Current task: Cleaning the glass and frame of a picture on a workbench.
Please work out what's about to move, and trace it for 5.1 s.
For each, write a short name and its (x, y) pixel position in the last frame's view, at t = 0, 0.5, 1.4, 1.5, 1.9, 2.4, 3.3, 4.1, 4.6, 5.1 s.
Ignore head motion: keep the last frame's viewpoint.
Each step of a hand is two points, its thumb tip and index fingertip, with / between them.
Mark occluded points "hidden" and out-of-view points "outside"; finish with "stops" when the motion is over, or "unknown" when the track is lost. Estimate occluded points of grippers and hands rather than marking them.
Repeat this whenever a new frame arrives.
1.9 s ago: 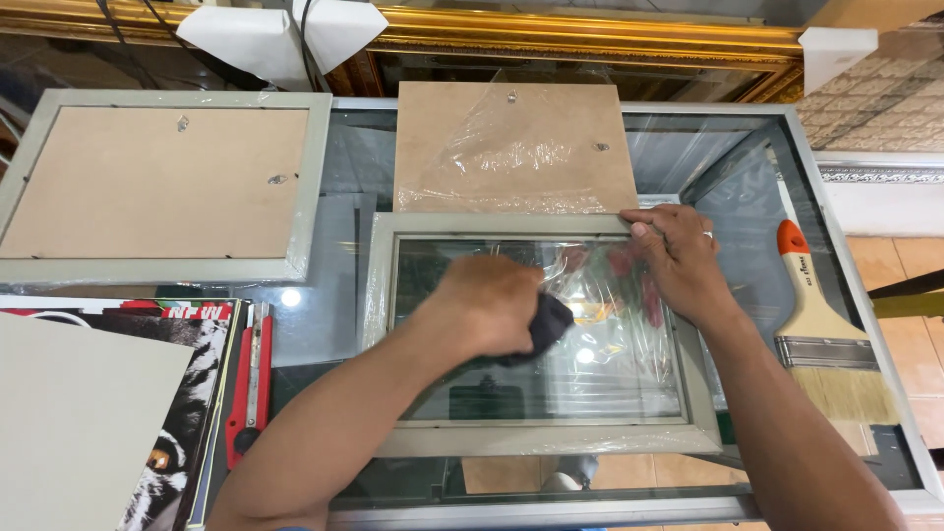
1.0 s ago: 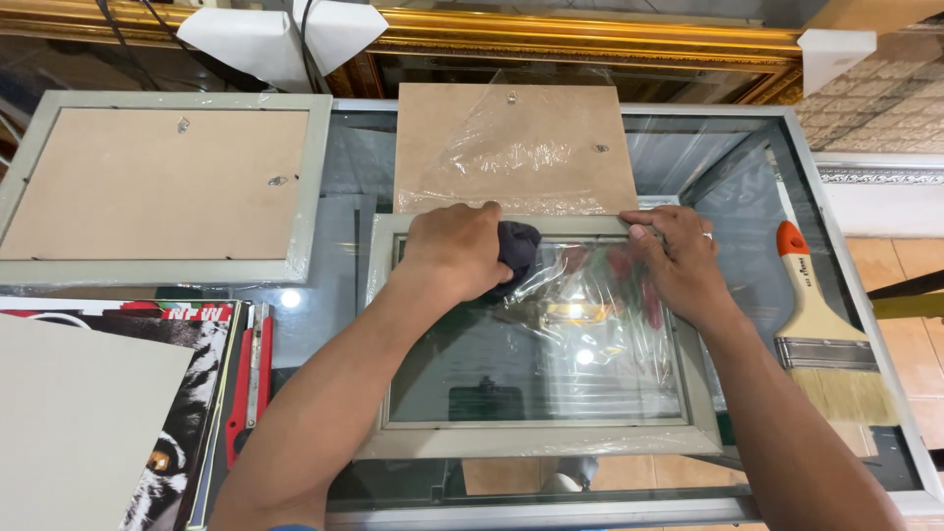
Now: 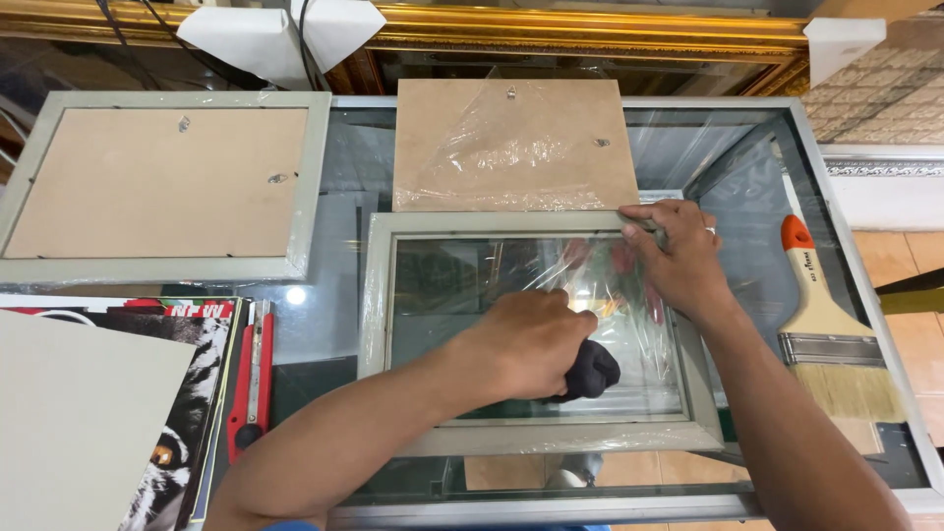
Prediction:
dark cleaning cloth: (590, 370) (544, 301) (580, 366) (552, 305) (574, 324) (528, 268) (525, 264) (529, 279) (505, 249) (557, 325)
left hand: (551, 379)/(566, 328) (519, 326)/(515, 278) (548, 380)/(554, 328) (528, 328)/(526, 280) (544, 344)/(546, 290) (511, 292)/(498, 247) (506, 291)/(493, 245) (508, 303)/(502, 257) (487, 272)/(473, 227) (530, 340)/(530, 293)

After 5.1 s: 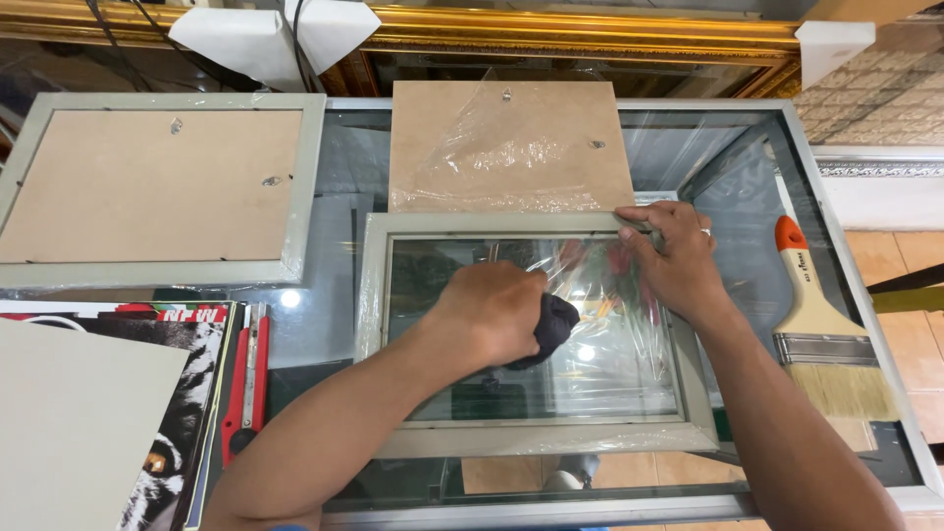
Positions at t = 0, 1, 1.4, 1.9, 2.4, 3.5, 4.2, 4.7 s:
dark cleaning cloth: (550, 326) (485, 242) (581, 351) (511, 253) (568, 341) (474, 241) (579, 373) (474, 358)
left hand: (524, 341)/(523, 294) (470, 262)/(456, 219) (552, 369)/(554, 314) (493, 278)/(480, 234) (538, 361)/(540, 312) (458, 265)/(445, 222) (551, 359)/(571, 345) (438, 345)/(482, 329)

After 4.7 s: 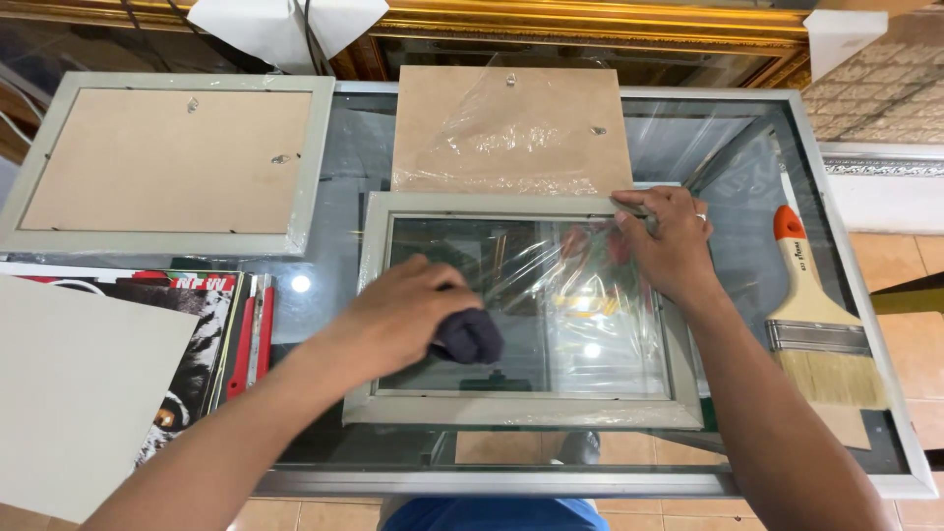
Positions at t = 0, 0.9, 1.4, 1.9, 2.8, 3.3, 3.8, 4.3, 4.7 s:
dark cleaning cloth: (466, 336) (467, 252) (607, 250) (447, 238) (458, 255) (621, 247) (570, 348) (559, 294) (495, 276)
left hand: (432, 323)/(475, 308) (471, 279)/(440, 259) (607, 274)/(584, 257) (462, 254)/(426, 242) (466, 273)/(435, 257) (614, 265)/(591, 247) (553, 370)/(564, 302) (380, 204)/(358, 190) (375, 207)/(362, 195)
right hand: (617, 219)/(612, 194) (617, 217)/(613, 194) (617, 215)/(613, 193) (617, 216)/(613, 194) (639, 197)/(613, 194) (646, 192)/(622, 195) (624, 209)/(611, 196) (571, 316)/(555, 268) (505, 284)/(504, 249)

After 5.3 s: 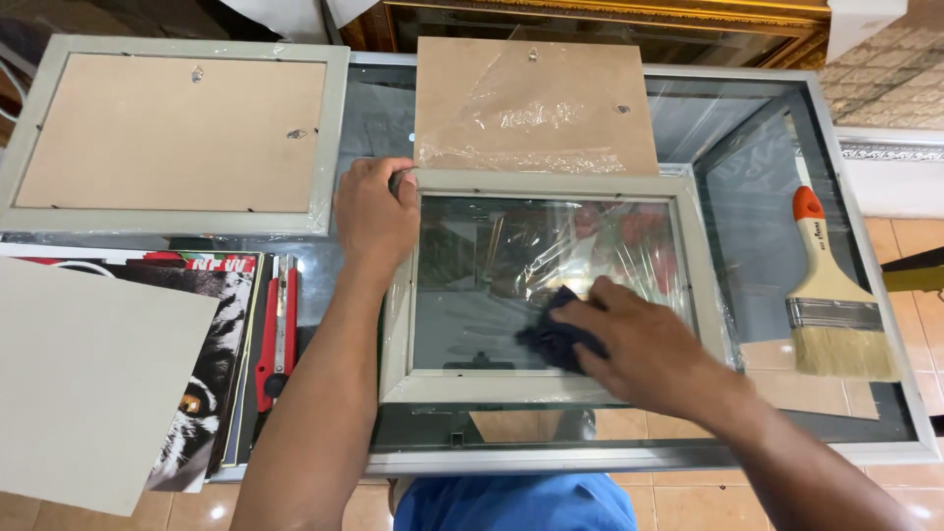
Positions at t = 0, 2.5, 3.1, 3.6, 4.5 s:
dark cleaning cloth: (561, 338) (753, 166) stops
wide paintbrush with orange-tipped handle: (830, 289) (859, 271) (669, 203) (537, 323) (645, 200)
left hand: (411, 183)/(410, 172) (23, 330)/(37, 338) (415, 191)/(409, 155) (422, 196)/(410, 163) (415, 190)/(402, 165)
right hand: (581, 350)/(567, 323) (932, 193)/outside (703, 166)/(702, 168) (574, 293)/(567, 298) (640, 269)/(645, 245)

